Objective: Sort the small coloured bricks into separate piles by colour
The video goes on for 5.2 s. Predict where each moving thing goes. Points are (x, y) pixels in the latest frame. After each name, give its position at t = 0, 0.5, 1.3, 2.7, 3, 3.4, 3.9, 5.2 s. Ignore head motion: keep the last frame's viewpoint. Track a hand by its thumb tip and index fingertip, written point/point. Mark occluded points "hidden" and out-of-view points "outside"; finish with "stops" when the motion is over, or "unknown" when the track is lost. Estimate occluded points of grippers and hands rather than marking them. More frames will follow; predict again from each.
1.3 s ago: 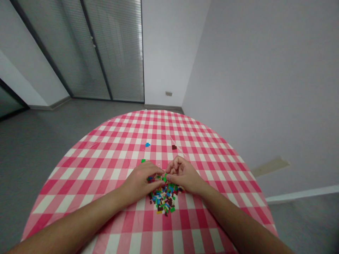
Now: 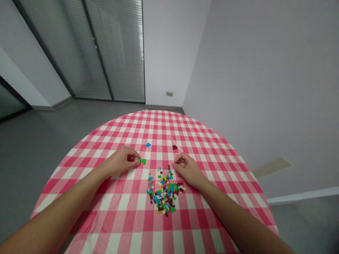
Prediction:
small dark brown brick: hidden hidden (177, 190) (165, 176) (164, 176) (164, 176) (164, 174) (163, 172)
left hand: (138, 161)/(140, 161) (140, 161)/(141, 160) (142, 156)/(142, 157) (163, 177)/(165, 178) (162, 177)/(166, 176) (162, 177)/(164, 179) (162, 176)/(164, 177) (161, 171)/(164, 172)
right hand: (172, 165)/(176, 163) (176, 173)/(173, 174) (183, 193)/(179, 193) (166, 179)/(167, 174) (165, 180)/(166, 175) (165, 178)/(165, 174) (166, 175)/(165, 172) (165, 170)/(164, 174)

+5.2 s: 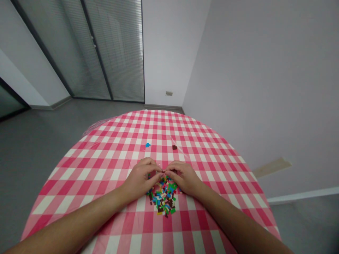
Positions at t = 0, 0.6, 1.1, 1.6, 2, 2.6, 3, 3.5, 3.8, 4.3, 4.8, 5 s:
small dark brown brick: (163, 172) (164, 171) (182, 151) (182, 152) (182, 152) (179, 148) (180, 148) (179, 147) (179, 147) stops
left hand: (161, 172)/(163, 173) (161, 171)/(164, 172) (154, 164)/(157, 167) (145, 154)/(146, 158) (144, 153)/(144, 157) (144, 153)/(145, 157) (143, 153)/(144, 157) (144, 153)/(145, 157) (144, 153)/(145, 157) (146, 153)/(146, 157) (146, 154)/(147, 158) (147, 156)/(148, 160)
right hand: (165, 171)/(164, 175) (166, 171)/(164, 172) (185, 151)/(183, 151) (185, 153)/(183, 153) (183, 152)/(182, 154) (184, 152)/(179, 151) (184, 152)/(179, 149) stops

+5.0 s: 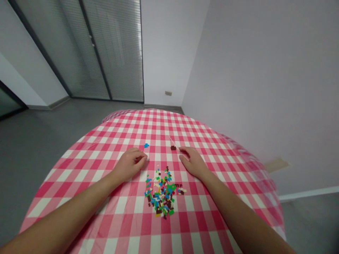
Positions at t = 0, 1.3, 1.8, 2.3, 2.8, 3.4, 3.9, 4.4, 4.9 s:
small dark brown brick: hidden (166, 171) (160, 176) (160, 175) (159, 176) (164, 173) (180, 154) (180, 155) (177, 150)
left hand: (145, 157)/(146, 161) (157, 176)/(160, 178) (159, 177)/(161, 179) (158, 176)/(162, 178) (158, 175)/(161, 178) (158, 174)/(158, 177) (155, 172)/(155, 176) stops
right hand: (181, 155)/(178, 149) (168, 171)/(164, 172) (162, 178)/(161, 177) (162, 179)/(161, 174) (160, 179)/(158, 179) (167, 174)/(163, 174) (182, 156)/(180, 156) (182, 157)/(178, 158) (180, 157)/(176, 152)

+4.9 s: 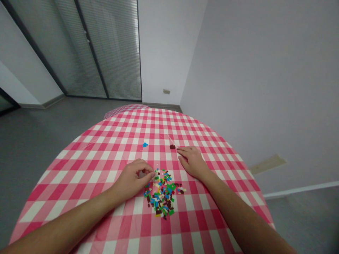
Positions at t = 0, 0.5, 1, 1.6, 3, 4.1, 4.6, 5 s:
right hand: (180, 156)/(176, 151) (179, 156)/(174, 149) (181, 155)/(174, 150) (170, 173)/(166, 171) (163, 176)/(162, 178) (162, 177)/(160, 179) stops

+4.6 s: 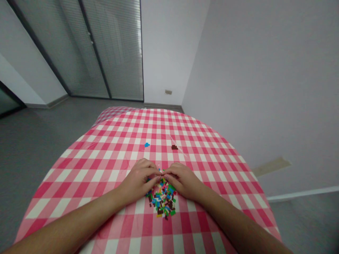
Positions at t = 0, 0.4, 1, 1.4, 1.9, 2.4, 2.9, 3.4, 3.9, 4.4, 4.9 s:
small dark brown brick: (162, 175) (162, 176) (162, 176) (162, 176) (177, 158) (180, 156) (180, 157) (180, 154) (180, 151) (180, 149) (179, 148)
right hand: (165, 176)/(162, 178) (164, 177)/(162, 178) (163, 177)/(161, 177) (163, 178)/(161, 178) (179, 160)/(178, 161) (183, 156)/(181, 155) (184, 158)/(179, 158) (184, 156)/(178, 155) (182, 156)/(178, 151) stops

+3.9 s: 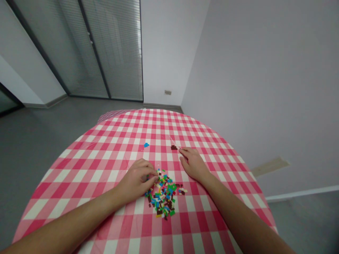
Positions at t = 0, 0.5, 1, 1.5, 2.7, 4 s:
right hand: (182, 156)/(178, 151) (181, 157)/(177, 151) (181, 157)/(177, 150) (180, 156)/(176, 149) (165, 172)/(163, 172) (162, 175)/(160, 177)

